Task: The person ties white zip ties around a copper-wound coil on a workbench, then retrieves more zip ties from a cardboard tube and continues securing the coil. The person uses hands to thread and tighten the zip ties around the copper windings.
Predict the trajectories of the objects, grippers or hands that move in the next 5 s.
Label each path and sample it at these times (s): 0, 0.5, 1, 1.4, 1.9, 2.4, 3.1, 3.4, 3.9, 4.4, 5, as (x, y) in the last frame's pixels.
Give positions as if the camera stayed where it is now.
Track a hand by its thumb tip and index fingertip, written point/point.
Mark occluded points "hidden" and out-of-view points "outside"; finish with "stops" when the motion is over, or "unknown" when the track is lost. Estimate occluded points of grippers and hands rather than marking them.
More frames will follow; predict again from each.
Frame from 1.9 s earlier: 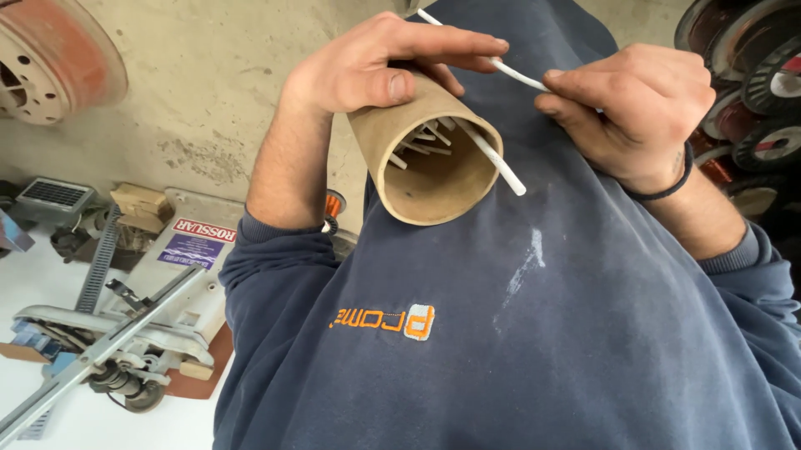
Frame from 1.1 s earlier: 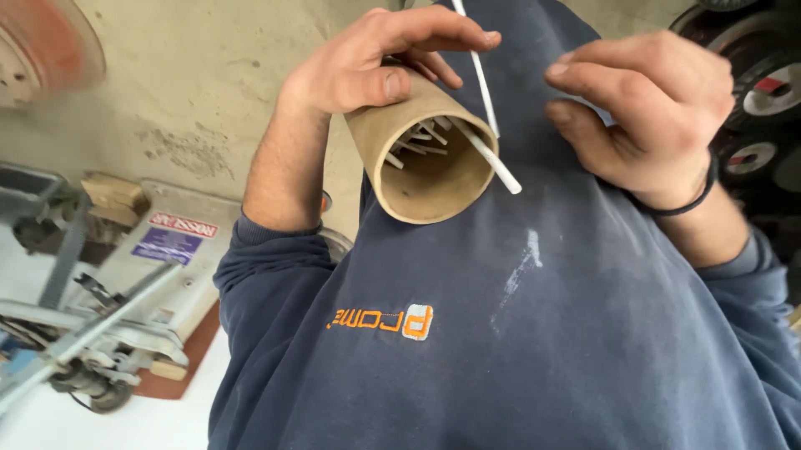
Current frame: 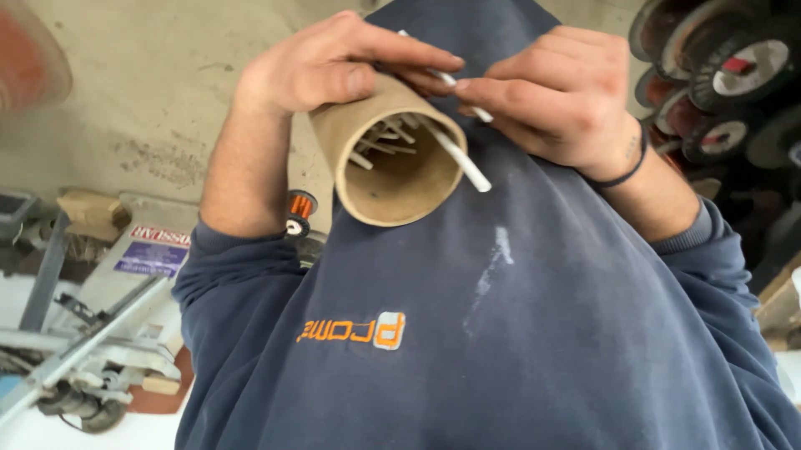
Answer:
cardboard tube of white ties: (388, 150) (388, 154) (392, 154) (392, 155) (400, 153) (377, 114) (384, 107) (391, 108) (388, 93) (383, 100) (399, 122)
white sleeve tie: (444, 77) (444, 72) (447, 72) (440, 78) (428, 81) (445, 53) (441, 41) (458, 43) (467, 41) (459, 40) (432, 43)
pale blue sleeve tie: hidden hidden hidden hidden hidden hidden hidden hidden hidden (418, 119) (511, 60)
left hand: (363, 86)/(449, 57) (360, 95)/(443, 61) (365, 97)/(445, 59) (366, 95)/(445, 60) (404, 76)/(448, 51) (426, 21)/(432, 11) (444, 15)/(443, 24) (449, 15)/(450, 19) (455, 12)/outside (439, 16)/outside (403, 34)/(423, 7)
right hand: (471, 105)/(464, 89) (471, 100)/(465, 92) (476, 99)/(469, 89) (475, 98)/(461, 92) (479, 112)/(477, 85) (455, 153)/(462, 138) (455, 151)/(419, 125) (450, 145)/(401, 114) (405, 108)/(392, 91) (484, 171)/(460, 150) (521, 75)/(531, 35)

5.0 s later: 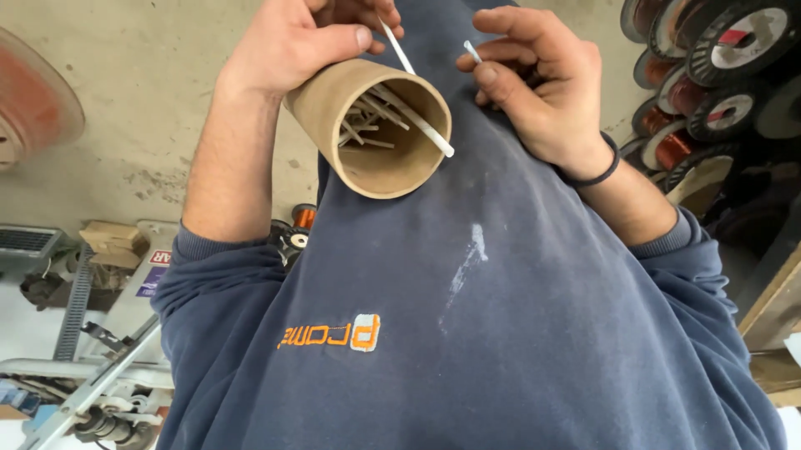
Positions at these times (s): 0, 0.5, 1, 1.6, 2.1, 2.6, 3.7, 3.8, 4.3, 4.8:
cardboard tube of white ties: (373, 125) (372, 133) (372, 143) (378, 140) (378, 142) (372, 143) (385, 149) stops
white sleeve tie: (396, 45) (396, 55) (410, 61) (377, 45) (357, 64) (366, 62) (365, 65) (366, 70) (340, 70) (344, 69)
pale blue sleeve tie: (473, 53) (470, 66) (457, 98) (458, 100) (458, 101) (440, 134) (386, 55) (385, 62) (373, 57) (378, 52)
left hand: (366, 40)/(382, 12) (354, 43)/(376, 22) (362, 56)/(381, 29) (350, 39)/(351, 39) (343, 52)/(352, 42) (343, 41)/(355, 43) (375, 62)/(379, 66) (377, 66)/(380, 69) (365, 60)/(376, 76) (367, 60)/(367, 78)
right hand: (485, 66)/(490, 26) (480, 74)/(481, 55) (469, 100)/(470, 90) (470, 102)/(471, 92) (469, 103)/(472, 94) (454, 113)/(448, 104) (407, 61)/(402, 53) (407, 67)/(393, 56) (414, 93)/(406, 86) (438, 105)/(427, 99)

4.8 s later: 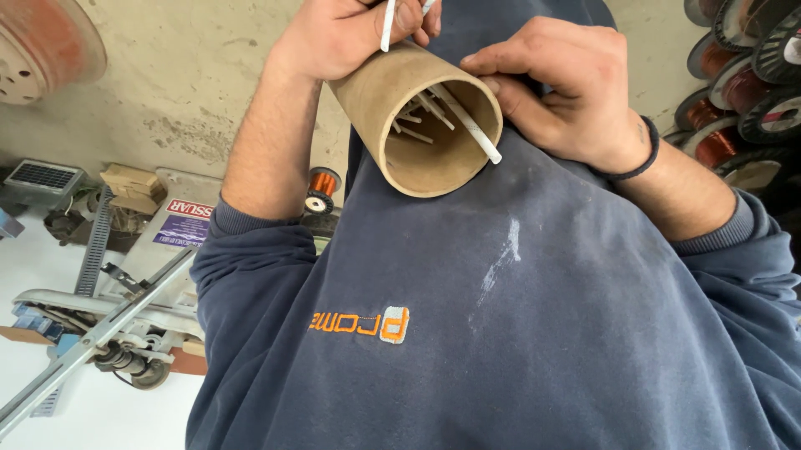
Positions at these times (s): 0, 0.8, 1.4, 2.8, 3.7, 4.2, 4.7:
cardboard tube of white ties: (418, 120) (403, 105) (415, 105) (412, 87) outside outside outside
white sleeve tie: (388, 22) (421, 13) (410, 7) outside outside hidden hidden
pale blue sleeve tie: (428, 6) outside hidden outside (616, 30) hidden hidden
left hand: (416, 14)/(412, 35) (436, 7)/(439, 23) outside/(427, 14) outside (607, 28)/(613, 37) (717, 45)/outside (634, 49)/(626, 18)
right hand: (491, 74)/(481, 66) (484, 149)/(501, 157) (598, 125)/(571, 120) (625, 42)/outside (621, 11)/outside outside outside

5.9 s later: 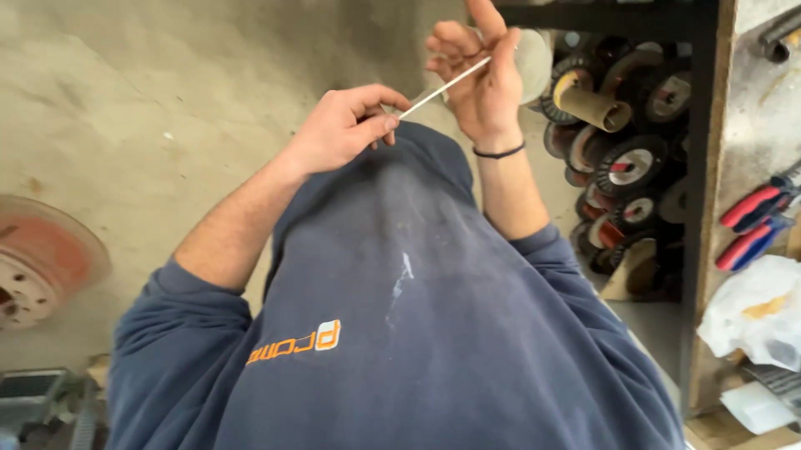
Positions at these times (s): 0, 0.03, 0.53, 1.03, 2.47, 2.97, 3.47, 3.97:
white sleeve tie: (443, 87) (440, 81) outside outside outside hidden hidden hidden
left hand: (394, 127)/(407, 113) (386, 117)/(400, 103) outside outside outside unknown
right hand: (521, 36)/(478, 1) (524, 26)/outside outside outside unknown

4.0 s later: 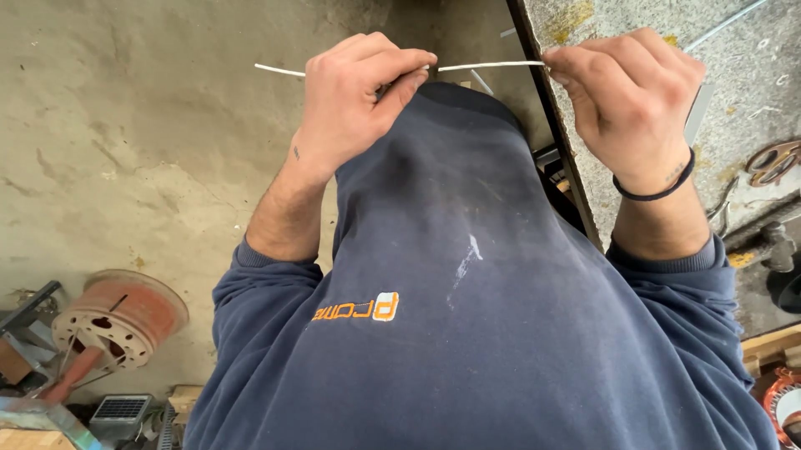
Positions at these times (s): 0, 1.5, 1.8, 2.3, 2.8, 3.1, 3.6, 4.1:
white sleeve tie: (300, 74) hidden hidden outside outside hidden hidden hidden
thin white sleeve tie: (494, 64) outside outside stops
left hand: (422, 71)/(427, 59) (397, 49)/(405, 36) (378, 8)/outside outside unknown
right hand: (568, 68)/(561, 64) outside (553, 13)/outside outside outside unknown

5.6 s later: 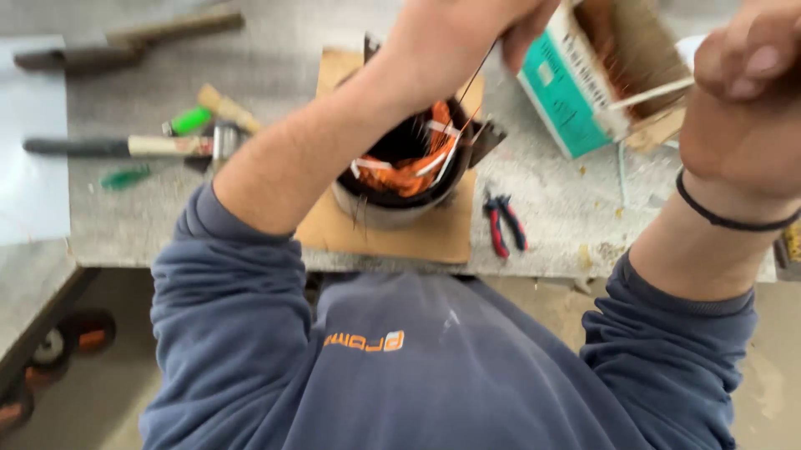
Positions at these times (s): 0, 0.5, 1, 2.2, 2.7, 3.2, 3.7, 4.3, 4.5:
white sleeve tie: hidden hidden outside outside outside outside (654, 2) (513, 62) (500, 53)
copper lead wire: (473, 77) (491, 75) (496, 70) (546, 4) (565, 41) (526, 79) (487, 107) (469, 121) (468, 117)
left hand: outside/(549, 22) outside outside (592, 7)/outside (549, 74)/(561, 53) (506, 103)/(515, 90) (480, 125)/(482, 114) (465, 125)/(482, 98) (462, 132)/(483, 107)

